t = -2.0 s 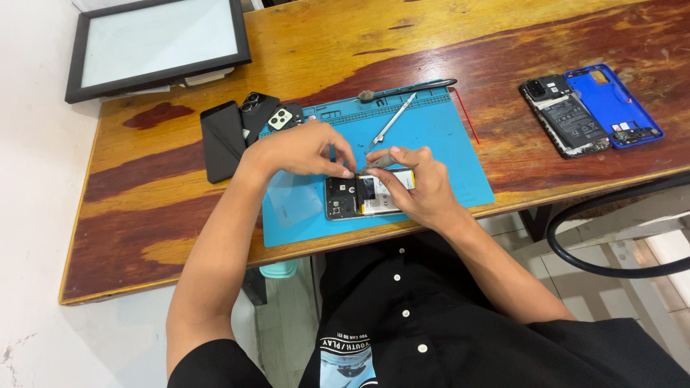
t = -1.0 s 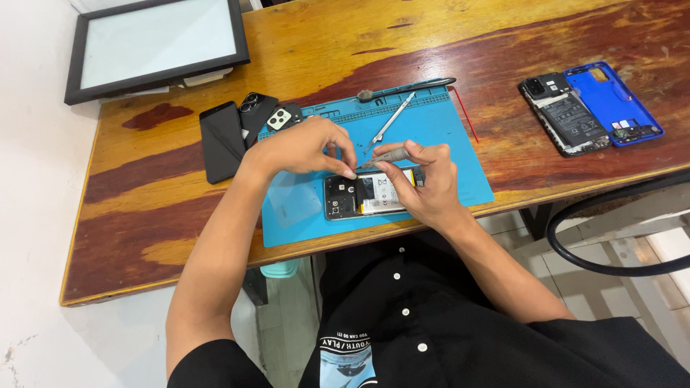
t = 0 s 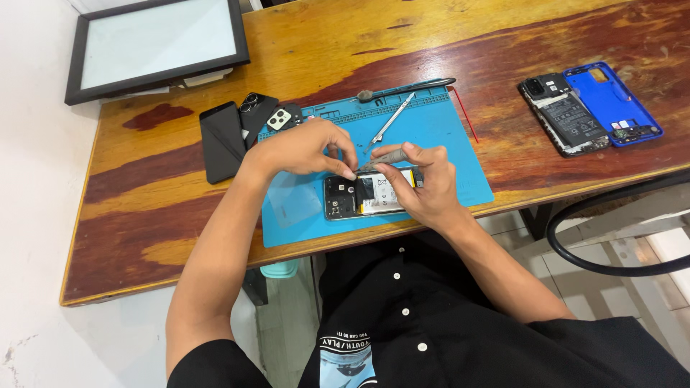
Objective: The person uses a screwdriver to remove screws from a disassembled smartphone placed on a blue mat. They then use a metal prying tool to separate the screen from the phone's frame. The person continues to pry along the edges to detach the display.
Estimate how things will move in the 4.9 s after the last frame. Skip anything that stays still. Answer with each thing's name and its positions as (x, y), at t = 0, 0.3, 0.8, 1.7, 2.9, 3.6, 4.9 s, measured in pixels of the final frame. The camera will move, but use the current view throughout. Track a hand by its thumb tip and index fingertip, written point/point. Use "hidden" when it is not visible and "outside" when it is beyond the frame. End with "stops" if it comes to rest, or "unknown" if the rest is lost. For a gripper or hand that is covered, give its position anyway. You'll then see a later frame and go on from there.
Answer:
gray precision screwdriver: (388, 157) (383, 159) (381, 160) (362, 155) (367, 147) (361, 151) (416, 121)
left hand: (351, 180)/(350, 172) (347, 181)/(355, 174) (343, 180)/(354, 175) (345, 175)/(354, 169) (356, 137)/(357, 132) (361, 145)/(360, 136) (374, 110)/(371, 133)
right hand: (379, 166)/(403, 146) (374, 170)/(392, 145) (371, 171)/(388, 148) (363, 168)/(364, 143) (370, 158)/(368, 129) (360, 165)/(361, 136) (407, 128)/(437, 117)

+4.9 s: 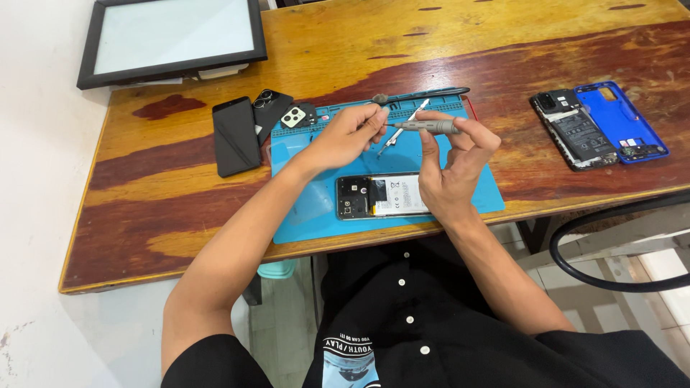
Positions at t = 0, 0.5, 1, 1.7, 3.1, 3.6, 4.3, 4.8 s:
gray precision screwdriver: (431, 126) (430, 127) (426, 127) (374, 170) (385, 164) stops
left hand: (386, 113)/(382, 136) (386, 112)/(381, 135) (387, 115)/(382, 136) (343, 201)/(351, 199) (354, 199)/(369, 191) stops
right hand: (421, 133)/(453, 122) (420, 133)/(454, 122) (418, 135)/(448, 124) (370, 184)/(393, 155) (379, 175)/(393, 149) (378, 177)/(389, 151) stops

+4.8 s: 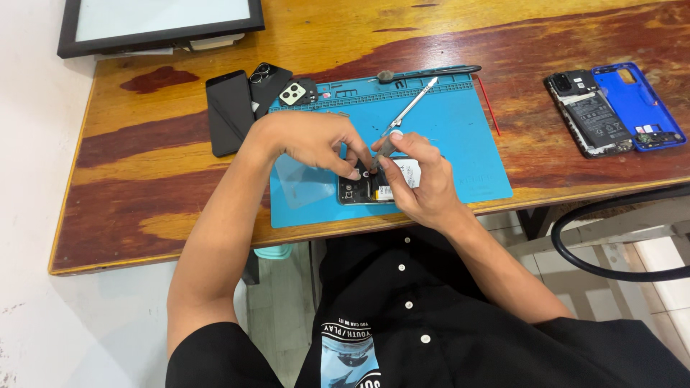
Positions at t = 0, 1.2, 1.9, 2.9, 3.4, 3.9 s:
gray precision screwdriver: (385, 149) (374, 151) (371, 152) (378, 152) (501, 110) (493, 119)
left hand: (354, 181)/(372, 173) (351, 121)/(357, 108) (372, 129)/(372, 119) (378, 109)/(368, 102) (404, 110)/(394, 118) (419, 129)/(412, 141)
right hand: (380, 161)/(396, 137) (370, 167)/(377, 133) (371, 168)/(377, 142) (370, 168)/(384, 138) (476, 117)/(531, 102) (469, 124)/(524, 111)

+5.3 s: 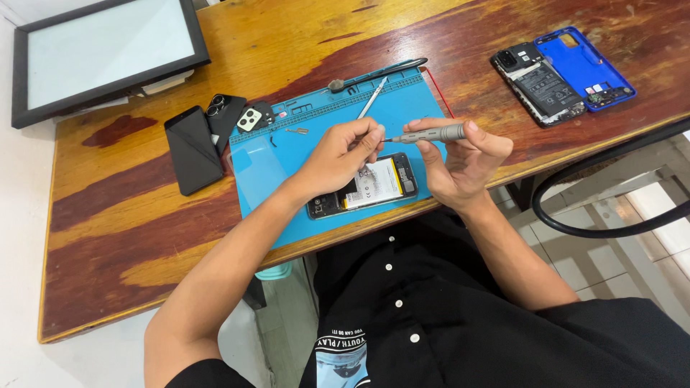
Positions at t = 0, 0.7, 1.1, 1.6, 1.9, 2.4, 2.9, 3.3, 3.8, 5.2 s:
gray precision screwdriver: (433, 134) (418, 132) (413, 133) (412, 131) (413, 130) (418, 128) (418, 128) (429, 127) (443, 132) (438, 135)
left hand: (382, 133)/(380, 152) (393, 192)/(400, 160) (395, 192)/(399, 161) (394, 191)/(399, 158) (395, 193)/(398, 160) (395, 193)/(400, 161) (396, 192)/(402, 160) (391, 166)/(387, 160) (376, 129)/(376, 143) (384, 137)/(382, 149)
right hand: (418, 141)/(463, 127) (407, 140)/(424, 114) (404, 141)/(417, 114) (404, 140)/(414, 113) (405, 139)/(415, 112) (408, 138)/(419, 108) (408, 137)/(422, 105) (419, 136)/(450, 105) (427, 138)/(476, 118) (424, 140)/(469, 126)

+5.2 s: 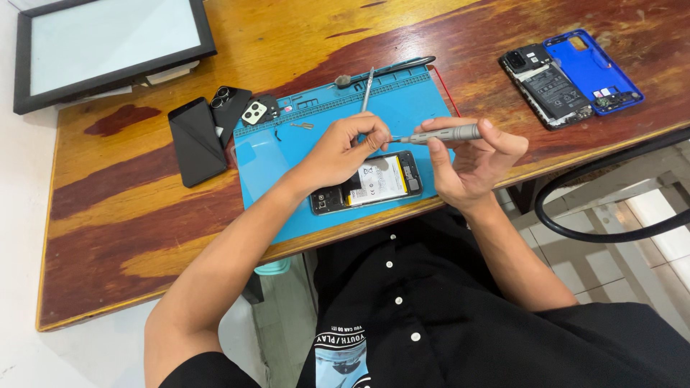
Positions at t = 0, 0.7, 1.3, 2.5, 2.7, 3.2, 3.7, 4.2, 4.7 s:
gray precision screwdriver: (444, 134) (444, 135) (431, 131) stops
left hand: (389, 135)/(387, 146) (388, 135)/(385, 149) (396, 175)/(402, 156) stops
right hand: (429, 138)/(476, 125) (428, 140)/(474, 127) (417, 133)/(442, 112) (414, 134)/(434, 116) stops

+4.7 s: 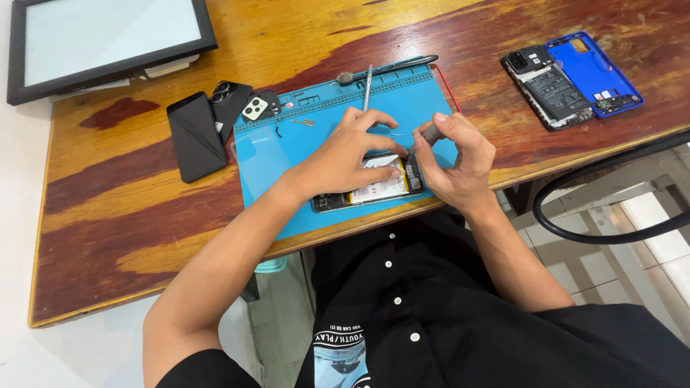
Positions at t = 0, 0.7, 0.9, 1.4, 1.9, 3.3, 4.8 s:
gray precision screwdriver: (430, 133) (429, 131) (431, 130) (431, 130) (432, 131) (412, 130) (439, 137)
left hand: (396, 178)/(404, 158) (396, 179)/(405, 157) (392, 172)/(399, 136) (378, 154)/(383, 135) (380, 159)/(384, 138) (352, 135)/(346, 127) (380, 120)/(379, 142)
right hand: (416, 134)/(437, 115) (416, 134)/(438, 112) (416, 134)/(438, 112) (416, 134)/(437, 112) (418, 135)/(438, 114) (404, 140)/(413, 110) (426, 143)/(476, 136)

